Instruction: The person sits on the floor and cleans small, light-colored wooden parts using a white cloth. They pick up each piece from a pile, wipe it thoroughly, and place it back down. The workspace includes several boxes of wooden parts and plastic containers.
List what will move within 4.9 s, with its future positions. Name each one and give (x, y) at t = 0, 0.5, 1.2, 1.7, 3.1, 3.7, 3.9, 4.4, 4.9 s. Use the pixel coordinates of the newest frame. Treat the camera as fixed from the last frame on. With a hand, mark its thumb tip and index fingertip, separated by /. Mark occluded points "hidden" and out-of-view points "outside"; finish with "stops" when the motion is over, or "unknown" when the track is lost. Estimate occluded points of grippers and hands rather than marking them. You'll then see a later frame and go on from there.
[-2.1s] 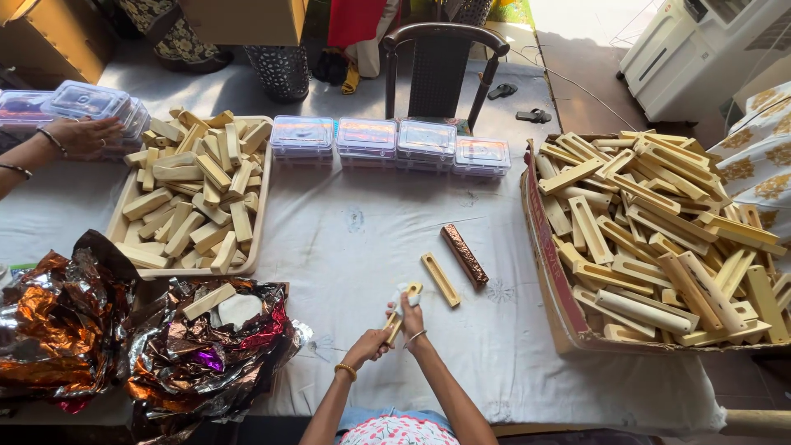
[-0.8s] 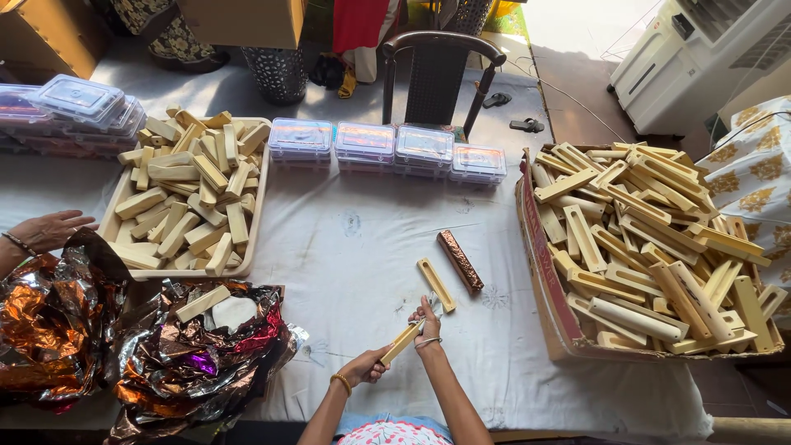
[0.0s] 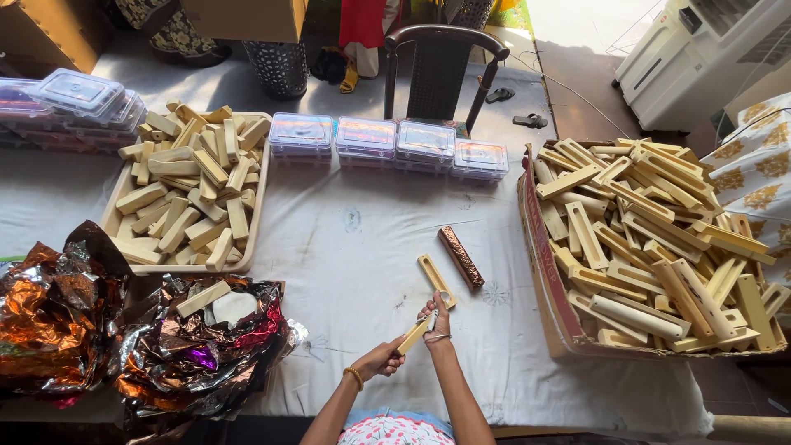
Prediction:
slotted light wooden piece: (415, 334) (400, 321) (396, 325) (384, 304) (404, 329) (389, 301) (374, 323) (383, 330) (368, 324)
small white cloth: (430, 316) (403, 315) (431, 292) (378, 309) (431, 303) (389, 312) (383, 317) (369, 331) (377, 328)
left hand: (406, 334)/(399, 360) (386, 327)/(384, 350) (380, 325)/(383, 344) (381, 321)/(387, 339) (383, 339)/(388, 356) (379, 328)/(351, 296) (366, 313)/(372, 291) (376, 352)/(361, 349) (362, 322)/(358, 317)
right hand: (437, 289)/(434, 296) (399, 296)/(402, 305) (421, 283)/(416, 290) (409, 294)/(371, 298) (442, 286)/(429, 294) (385, 303)/(388, 317) (370, 337)/(379, 341) (367, 338)/(368, 318) (364, 347)/(373, 329)

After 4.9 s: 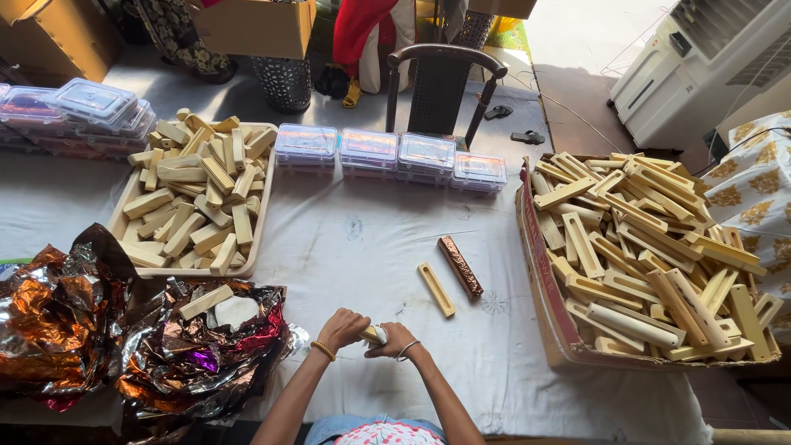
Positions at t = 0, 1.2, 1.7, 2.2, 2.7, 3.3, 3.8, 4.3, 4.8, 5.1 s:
slotted light wooden piece: (370, 333) (394, 331) (400, 331) (386, 318) (378, 321) (385, 318) (385, 321) (386, 319) (383, 318) (374, 317)
small white cloth: (378, 336) (408, 312) (412, 307) (420, 297) (391, 313) (376, 329) (400, 302) (361, 332) (397, 297) (405, 304)
left hand: (363, 330)/(360, 325) (375, 337)/(373, 334) (405, 352)/(390, 358) (377, 325)/(377, 325) (358, 317)/(369, 320) (357, 317)/(371, 321) (360, 319)/(373, 325) (348, 318)/(367, 330) (361, 322)/(371, 322) (353, 320)/(363, 320)
right hand: (366, 355)/(374, 337) (413, 300)/(406, 310) (427, 297)/(409, 304) (420, 298)/(433, 298) (394, 324)/(389, 310) (369, 337)/(373, 324) (412, 308)/(409, 298) (359, 347)/(351, 325) (385, 319)/(391, 294) (413, 320)/(408, 296)

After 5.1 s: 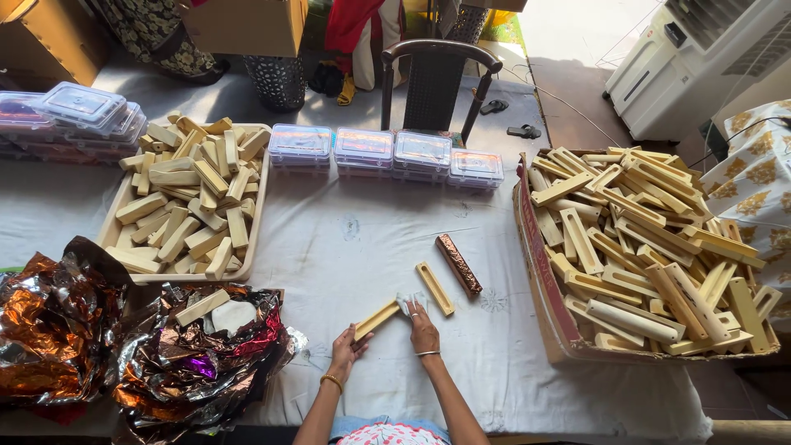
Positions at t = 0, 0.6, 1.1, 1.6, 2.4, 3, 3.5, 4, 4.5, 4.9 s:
slotted light wooden piece: (376, 319) (342, 302) stops
slotted light wooden piece: (435, 288) (419, 298) (408, 308) (389, 318) (395, 314) stops
small white cloth: (407, 305) (406, 315) (403, 304) (396, 320) (391, 321) (370, 323) (397, 301) (374, 318) (384, 302) (382, 308)
left hand: (354, 322)/(365, 322) (337, 330)/(324, 313) (399, 339)/(385, 312) (371, 335)/(368, 318) stops
right hand: (415, 321)/(409, 297) (401, 327)/(418, 312) (409, 313)/(412, 295) (401, 312)/(402, 308) (397, 327)/(391, 314) (378, 330)/(372, 322) (389, 324)/(397, 296) (366, 344)/(370, 312) (367, 326)/(392, 296) (373, 336)/(377, 306)

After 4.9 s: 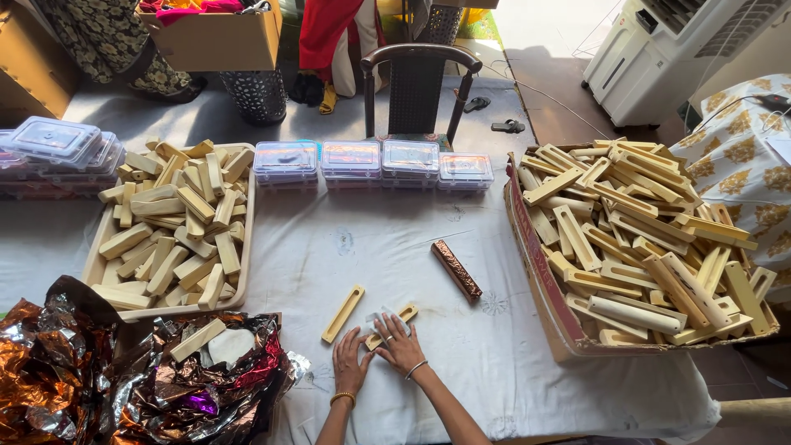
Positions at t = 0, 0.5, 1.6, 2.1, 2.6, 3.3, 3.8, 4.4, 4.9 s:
slotted light wooden piece: (392, 326) (390, 327) (389, 327) (388, 324) (391, 327) (391, 334) (392, 328) (389, 329) (383, 340)
small white cloth: (379, 321) (375, 321) (383, 311) (366, 325) (370, 330) (406, 308) (365, 337) (358, 343) (403, 311)
left hand: (372, 354)/(366, 337) (370, 354)/(365, 336) (372, 355)/(365, 339) (367, 352)/(363, 335) (371, 346)/(365, 333) (384, 353)/(375, 336) (359, 339)/(372, 345) (354, 342)/(369, 346) (376, 351)/(372, 337)
right hand: (372, 351)/(374, 320) (365, 346)/(384, 314) (378, 340)/(378, 313) (366, 347)/(375, 316) (381, 343)/(372, 322) (407, 324)/(407, 304) (378, 356)/(363, 334) (365, 362)/(356, 340) (409, 316)/(406, 308)

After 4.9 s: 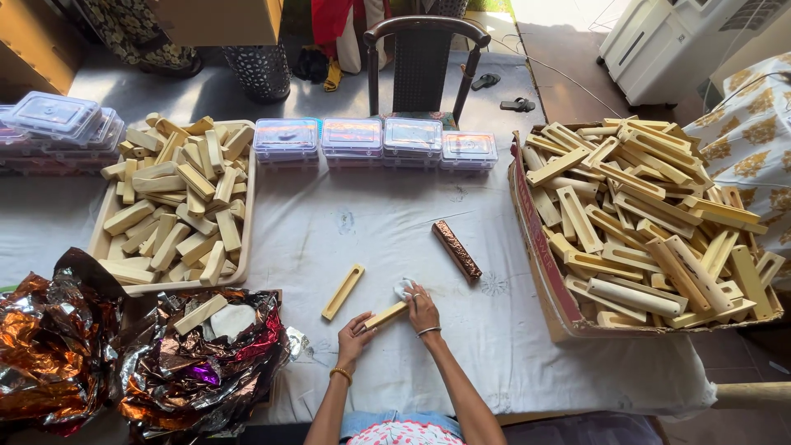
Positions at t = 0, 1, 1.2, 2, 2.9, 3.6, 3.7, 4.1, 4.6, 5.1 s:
slotted light wooden piece: (383, 316) (394, 312) (393, 313) (391, 313) (394, 308) (393, 308) (395, 305) (391, 305) (384, 309) (392, 307)
small white cloth: (403, 289) (389, 303) (368, 311) (408, 306) (381, 310) (410, 296) (378, 306) (404, 300) (412, 294) (385, 312)
right hand: (409, 294)/(406, 286) (389, 321)/(385, 299) (369, 334)/(366, 311) (394, 316)/(396, 294) (372, 321)/(374, 301) (406, 307)/(398, 283) (384, 318)/(379, 294) (389, 307)/(393, 285) (391, 311)/(394, 288) (363, 331)/(364, 304)

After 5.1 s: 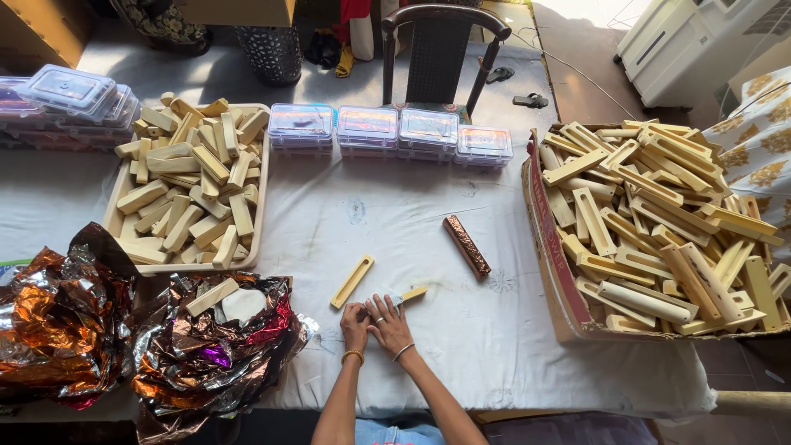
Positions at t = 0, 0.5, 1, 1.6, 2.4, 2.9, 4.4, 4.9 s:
small white cloth: (389, 305) (419, 295) (410, 296) (382, 312) (376, 311) (375, 310) (397, 291) (413, 288)
left hand: (369, 313)/(366, 307) (370, 313)/(363, 302) (369, 308)/(371, 301) (374, 311)/(376, 303) (369, 310)/(371, 305) (372, 312)/(373, 306) (391, 297)/(403, 316) (402, 312)/(400, 339)
right hand: (367, 324)/(369, 297) (404, 306)/(401, 288) (395, 309)/(392, 302) (393, 308)/(388, 302) (380, 307)/(379, 303) (381, 307)/(380, 303) (417, 277)/(403, 278) (404, 283)/(404, 285)

